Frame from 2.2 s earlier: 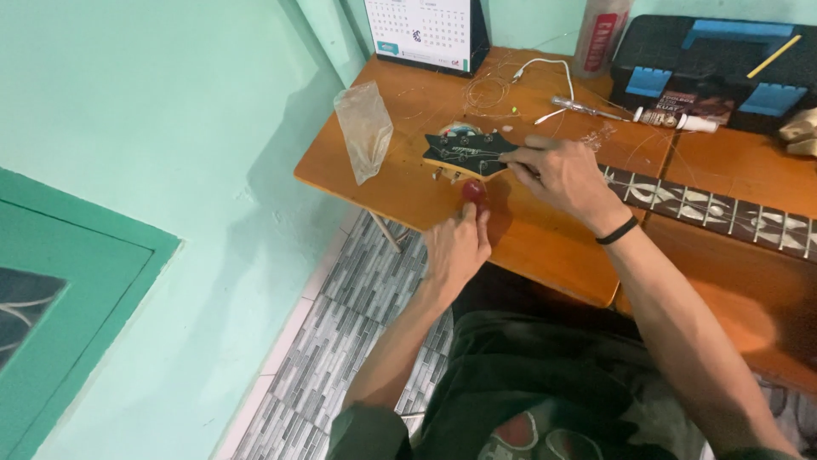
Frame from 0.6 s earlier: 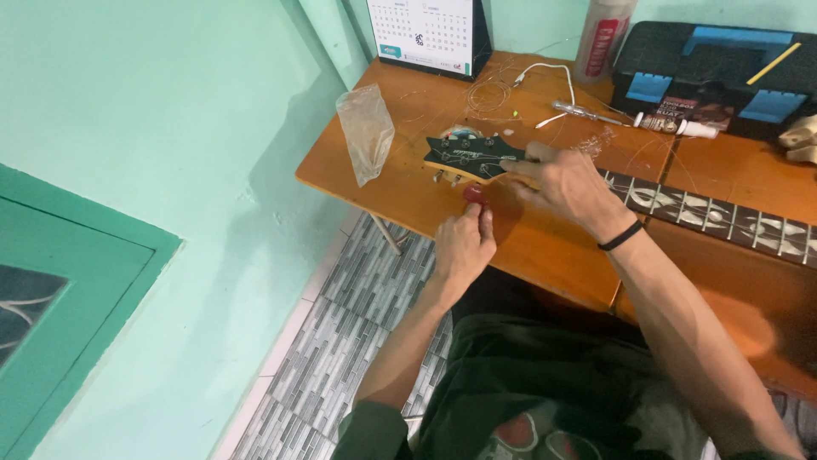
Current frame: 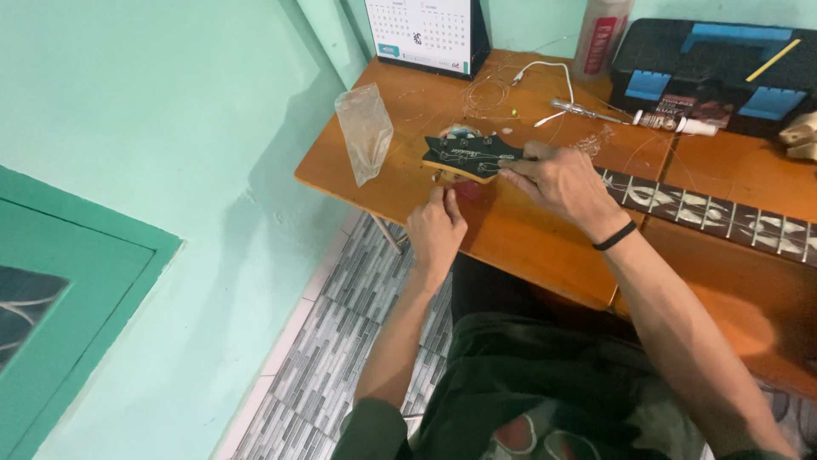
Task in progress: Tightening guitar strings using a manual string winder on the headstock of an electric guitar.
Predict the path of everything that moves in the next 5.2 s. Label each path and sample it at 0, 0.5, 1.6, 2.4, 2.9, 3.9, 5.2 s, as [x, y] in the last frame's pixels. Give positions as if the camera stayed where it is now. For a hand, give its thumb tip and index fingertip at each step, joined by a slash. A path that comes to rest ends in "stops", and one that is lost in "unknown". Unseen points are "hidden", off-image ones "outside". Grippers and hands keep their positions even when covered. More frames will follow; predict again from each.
left hand: [452, 194]/[452, 201] [479, 200]/[479, 209] [455, 203]/[452, 213] [466, 213]/[463, 223] [456, 190]/[455, 197] [446, 194]/[450, 207] [454, 190]/[455, 204]

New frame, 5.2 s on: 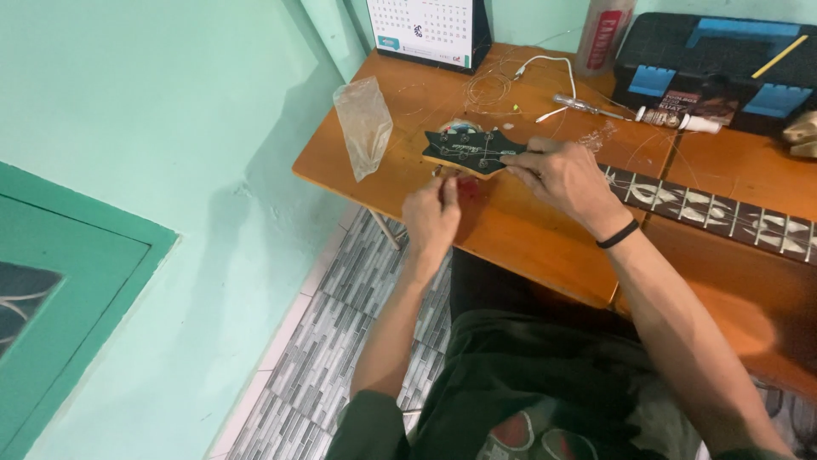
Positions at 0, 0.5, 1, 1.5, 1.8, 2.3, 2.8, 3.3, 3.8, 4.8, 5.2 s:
left hand: [455, 186]/[455, 199] [487, 198]/[486, 212] [470, 210]/[465, 220] [456, 186]/[456, 195] [468, 214]/[462, 224] [456, 185]/[456, 196] [490, 217]/[484, 220] [446, 190]/[445, 202] [482, 219]/[476, 229] [493, 209]/[487, 219] [447, 195]/[446, 210]

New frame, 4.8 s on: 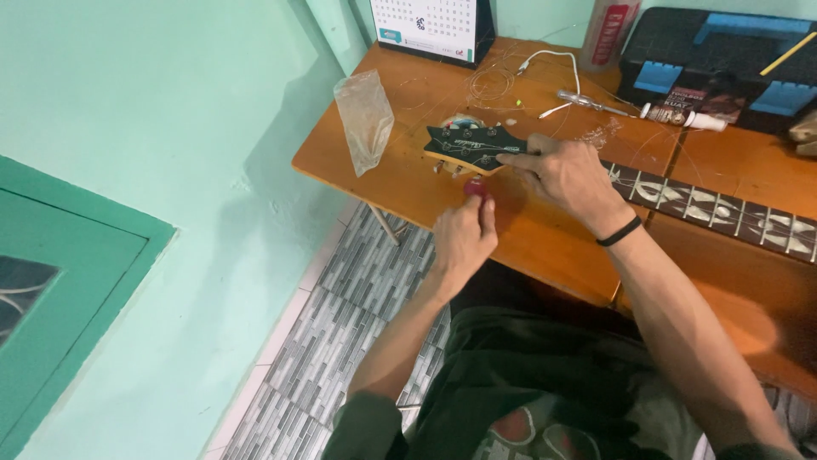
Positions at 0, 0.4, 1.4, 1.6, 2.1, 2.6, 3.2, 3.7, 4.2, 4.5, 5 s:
left hand: [497, 206]/[490, 215] [450, 191]/[448, 206] [469, 208]/[466, 218] [493, 206]/[488, 220] [451, 187]/[447, 201] [481, 192]/[480, 206] [489, 218]/[479, 221] [448, 188]/[446, 197] [475, 189]/[474, 203] [449, 189]/[446, 199] [488, 201]/[485, 210]

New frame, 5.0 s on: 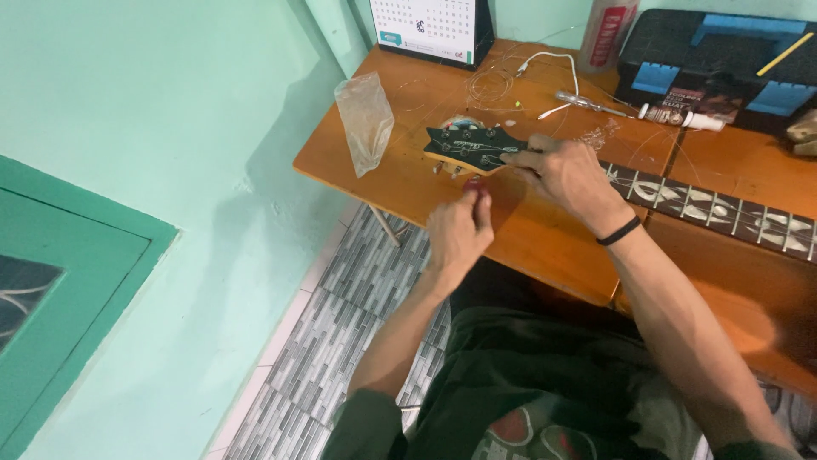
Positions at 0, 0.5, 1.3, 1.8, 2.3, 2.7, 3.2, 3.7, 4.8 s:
left hand: [487, 202]/[485, 211] [468, 209]/[462, 219] [450, 186]/[451, 201] [489, 194]/[482, 205] [476, 212]/[468, 225] [465, 179]/[463, 195] [495, 214]/[485, 223] [452, 181]/[451, 198] [451, 189]/[450, 203]

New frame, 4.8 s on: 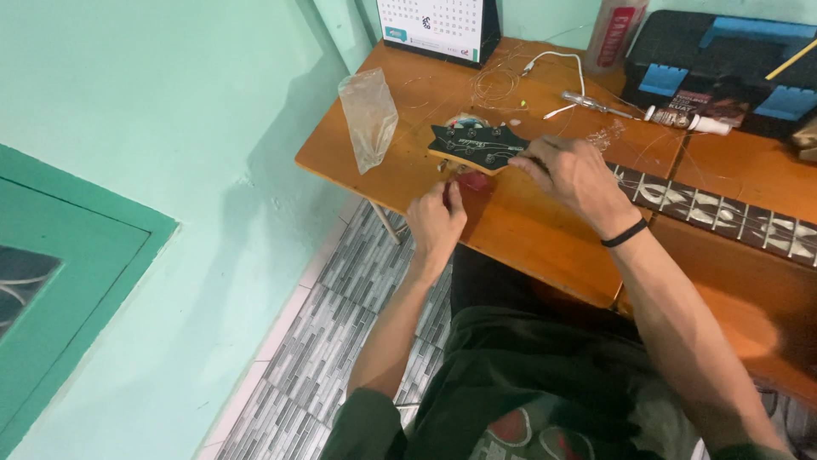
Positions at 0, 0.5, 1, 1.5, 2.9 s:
left hand: [455, 186]/[454, 201] [496, 200]/[492, 216] [461, 197]/[458, 209] [487, 190]/[482, 204] [452, 182]/[454, 196]

